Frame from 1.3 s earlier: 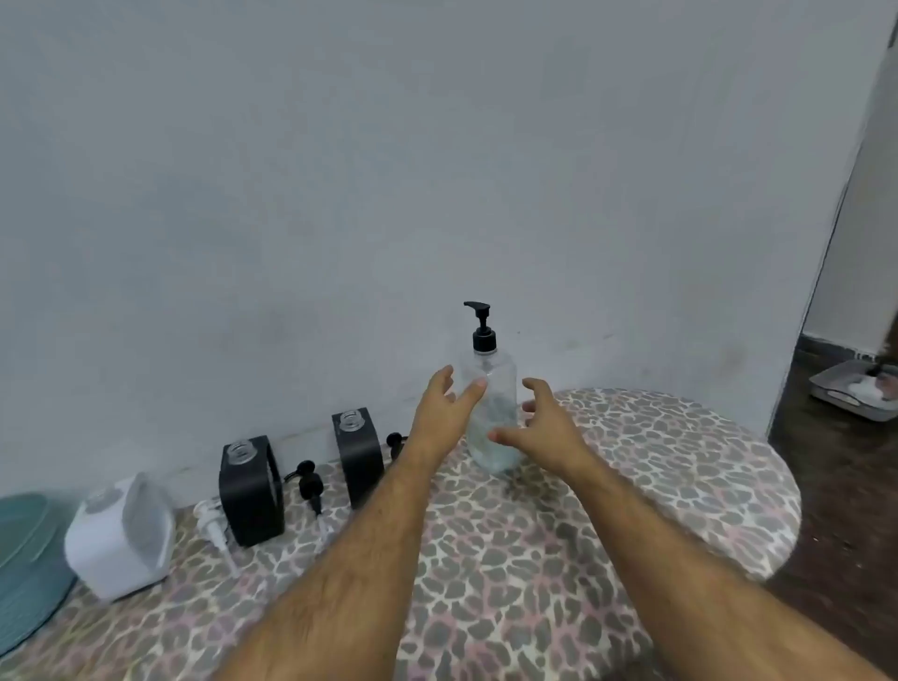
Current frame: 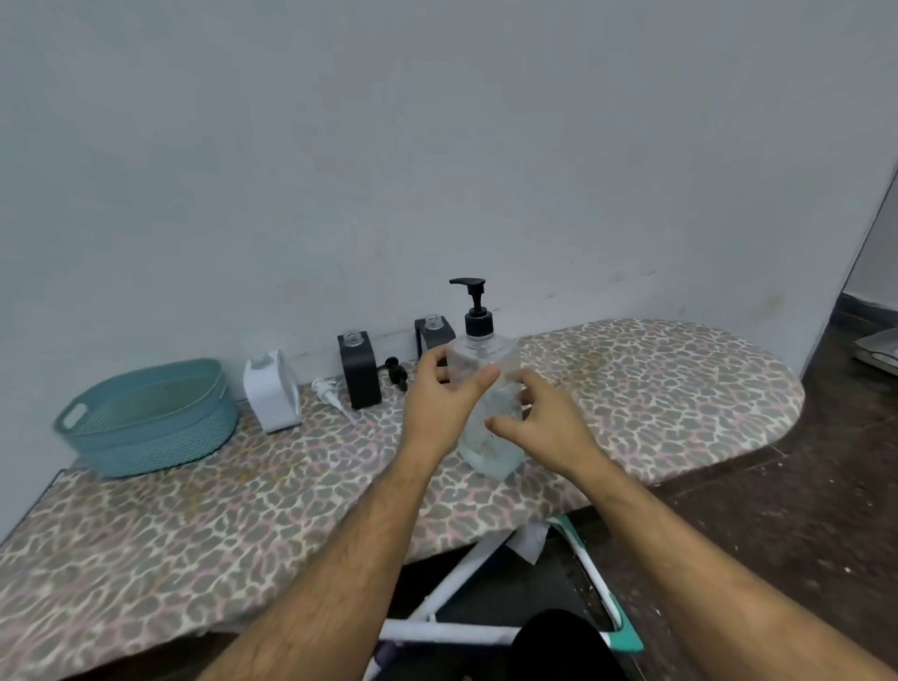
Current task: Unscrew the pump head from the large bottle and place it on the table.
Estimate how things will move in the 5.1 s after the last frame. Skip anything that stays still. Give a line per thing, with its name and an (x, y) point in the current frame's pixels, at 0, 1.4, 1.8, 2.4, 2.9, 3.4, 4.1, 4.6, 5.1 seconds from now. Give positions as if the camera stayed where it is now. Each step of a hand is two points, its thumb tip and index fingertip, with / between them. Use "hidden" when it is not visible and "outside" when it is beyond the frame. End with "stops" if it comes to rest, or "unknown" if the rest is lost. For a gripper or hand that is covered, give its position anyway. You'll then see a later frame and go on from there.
large clear plastic bottle: (485, 407) (470, 430) (470, 431) (468, 431) (469, 429) (468, 431) (469, 432) (471, 431) (468, 422)
black pump head with long tube: (478, 316) (465, 334) stops
left hand: (498, 365)/(462, 350) (469, 349)/(474, 331) (489, 340)/(461, 330) (448, 359)/(449, 328) (479, 356)/(458, 331) (474, 349)/(476, 326) (479, 353)/(479, 329) (460, 358)/(451, 328) (451, 372)/(446, 335)
right hand: (488, 419)/(505, 376) (440, 404)/(480, 347) (433, 404)/(482, 350) (444, 405)/(482, 350) (442, 406)/(483, 348) (441, 407)/(483, 349) (442, 407)/(482, 349) (443, 409)/(480, 350) (463, 417)/(462, 346)

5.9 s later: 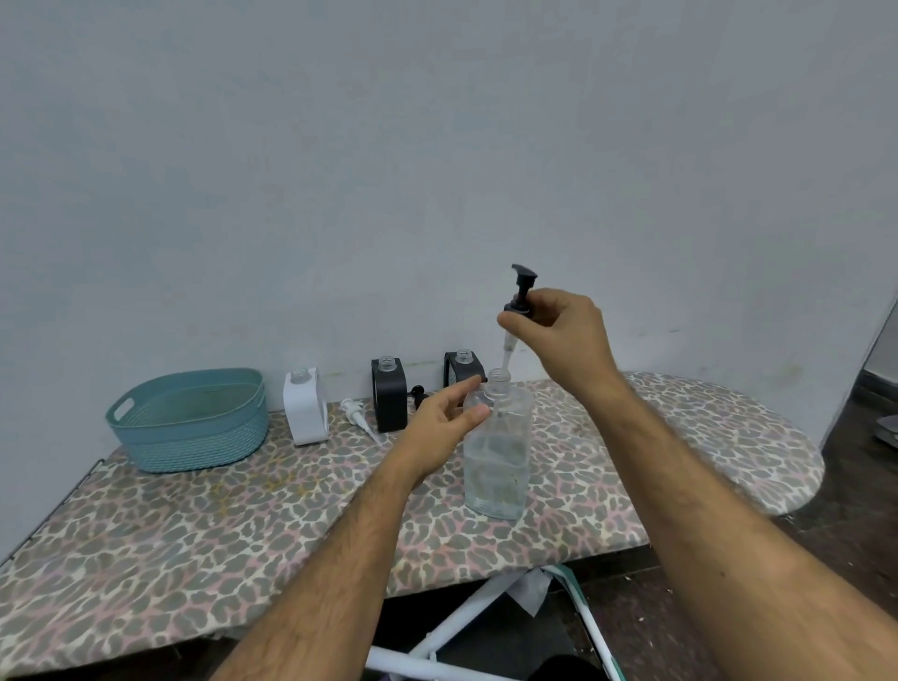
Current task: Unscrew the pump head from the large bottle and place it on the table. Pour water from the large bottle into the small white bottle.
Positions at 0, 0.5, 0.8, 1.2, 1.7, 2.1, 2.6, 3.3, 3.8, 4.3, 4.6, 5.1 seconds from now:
large clear plastic bottle: (497, 449) (498, 448) (497, 448) (498, 449) (502, 443) (503, 443) (504, 442) (503, 444) (548, 436) stops
black pump head with long tube: (519, 303) (536, 233) (544, 232) (584, 186) (576, 291) (575, 404) (580, 428) (589, 453) stops
left hand: (489, 405)/(480, 373) (487, 404)/(479, 372) (487, 404)/(479, 372) (489, 403)/(479, 372) (496, 396)/(484, 368) (495, 399)/(480, 370) (495, 402)/(482, 372) (494, 463)/(492, 435) (538, 454)/(537, 424) (492, 448)/(479, 425) (386, 450)/(375, 434) (306, 421)/(275, 410)
right hand: (501, 314)/(505, 314) (516, 244)/(519, 239) (523, 240)/(526, 237) (568, 187)/(565, 189) (562, 299)/(570, 312) (575, 415)/(582, 413) (578, 442)/(590, 437) (509, 469)/(513, 421) (551, 457)/(558, 412) (567, 387)/(589, 369) (432, 438)/(439, 430) (348, 419)/(341, 393)

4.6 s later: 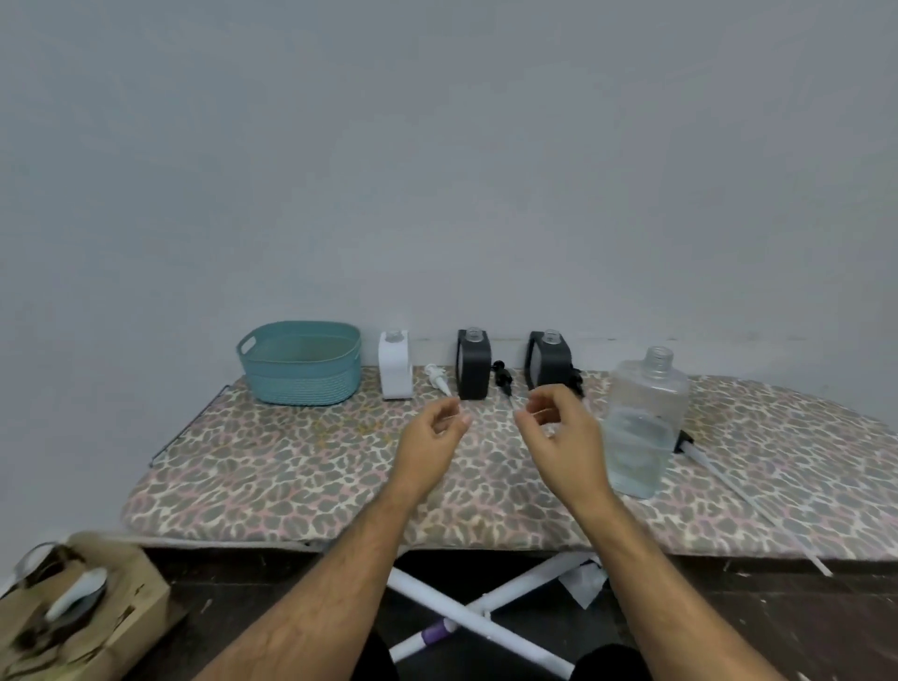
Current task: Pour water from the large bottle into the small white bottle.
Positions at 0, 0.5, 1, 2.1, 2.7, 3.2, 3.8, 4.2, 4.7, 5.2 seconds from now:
large clear plastic bottle: (644, 425) (644, 425) (644, 425) (644, 425) (644, 425) (644, 425) (635, 429) (631, 430) (602, 439) (583, 461)
small white square bottle: (396, 365) (396, 365) (391, 356) (485, 439) stops
left hand: (469, 414)/(459, 398) (395, 378)/(369, 365) (404, 369)/(380, 352) (470, 455)/(461, 414) (474, 449)/(454, 411) (482, 446)/(453, 403) (481, 430)/(457, 398) (480, 431)/(459, 399) (475, 433)/(457, 397) (472, 438)/(451, 400)
right hand: (518, 408)/(526, 401) (431, 382)/(427, 357) (416, 361)/(410, 332) (526, 432)/(521, 409) (541, 425)/(543, 402) (654, 382)/(674, 375) (623, 436)/(655, 399) (605, 439)/(649, 397) (579, 444)/(611, 402) (553, 460)/(577, 402)

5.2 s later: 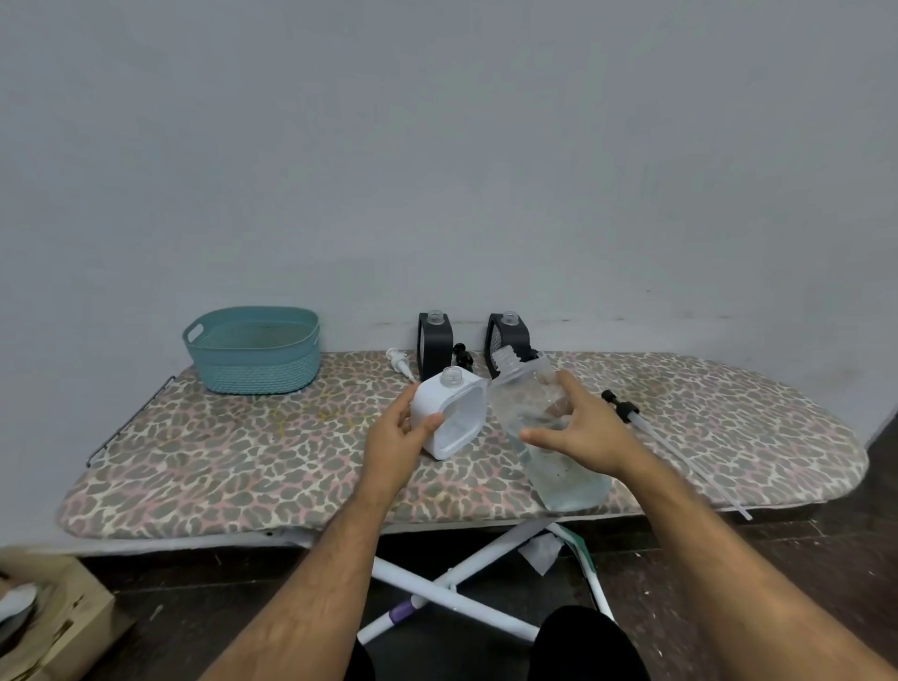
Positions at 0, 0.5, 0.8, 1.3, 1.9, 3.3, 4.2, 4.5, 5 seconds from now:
large clear plastic bottle: (544, 433) (542, 430) (537, 426) (536, 419) (540, 412) (541, 403) stops
right hand: (517, 432)/(538, 377) (506, 429)/(521, 372) (501, 424)/(513, 372) (497, 421)/(509, 372) (502, 415)/(514, 370) (502, 409)/(512, 363) stops

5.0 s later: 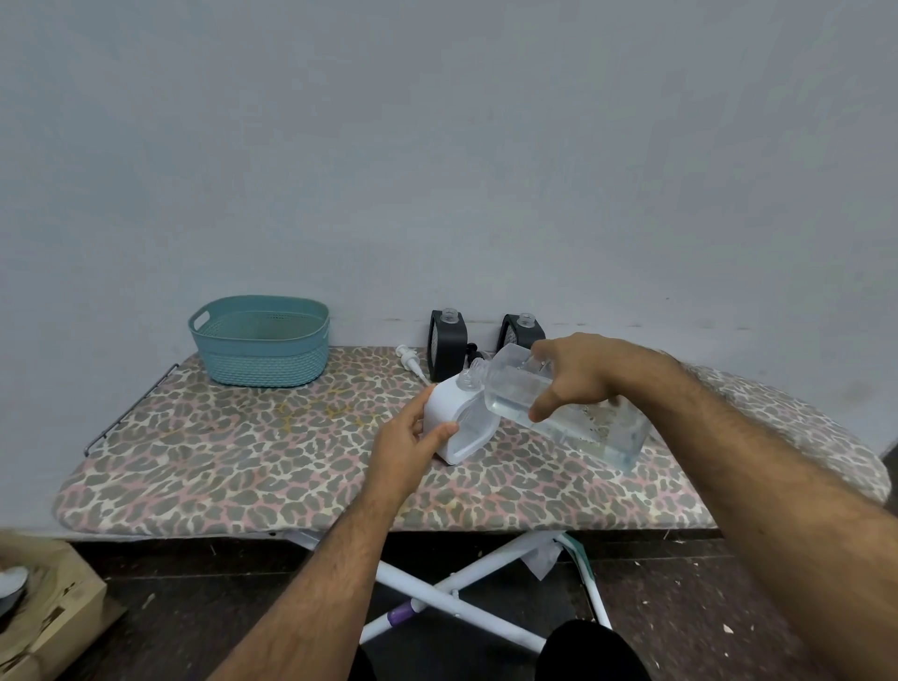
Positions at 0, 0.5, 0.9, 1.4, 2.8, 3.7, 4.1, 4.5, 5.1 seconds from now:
large clear plastic bottle: (565, 410) (567, 409) (567, 408) (566, 407) (565, 405) (558, 432) (586, 405) (643, 402) (649, 413)
right hand: (527, 412)/(534, 363) (530, 413)/(534, 363) (528, 414)/(534, 365) (529, 415)/(535, 364) (531, 413)/(535, 365) (526, 435)/(534, 385) (560, 400)/(599, 361) (611, 393)/(671, 376) (621, 395)/(703, 388)

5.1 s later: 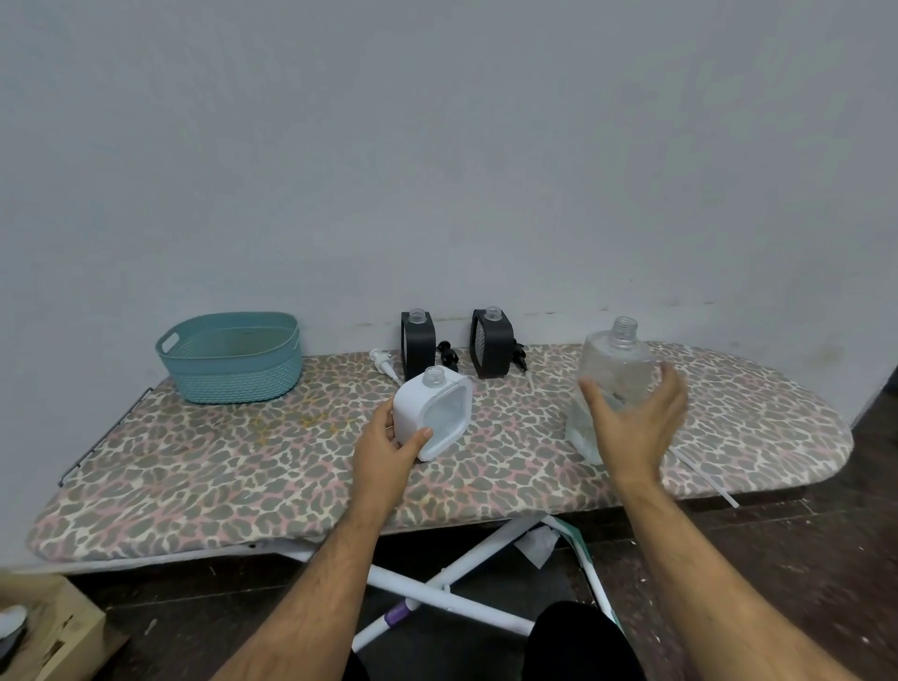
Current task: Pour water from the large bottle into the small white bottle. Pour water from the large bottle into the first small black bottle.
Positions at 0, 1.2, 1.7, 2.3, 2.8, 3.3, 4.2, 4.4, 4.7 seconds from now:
small white square bottle: (434, 413) (360, 420) (284, 431) (271, 427) stops
small black square bottle: (417, 344) (417, 344) (417, 344) (417, 344) (417, 344) (421, 335) (439, 379) (441, 400) (455, 416)
left hand: (428, 430)/(400, 399) (351, 450)/(317, 418) (273, 465)/(236, 441) (274, 439)/(248, 426) (418, 393)/(383, 361) (454, 346)/(408, 324) (434, 383)/(416, 359) (432, 411)/(421, 377) (447, 425)/(434, 384)
right hand: (578, 378)/(658, 364) (381, 418)/(378, 384) (304, 425)/(297, 391) (355, 421)/(349, 391) (473, 384)/(465, 367) (451, 301)/(440, 313) (464, 340)/(454, 329) (472, 366)/(460, 355) (491, 389)/(482, 373)

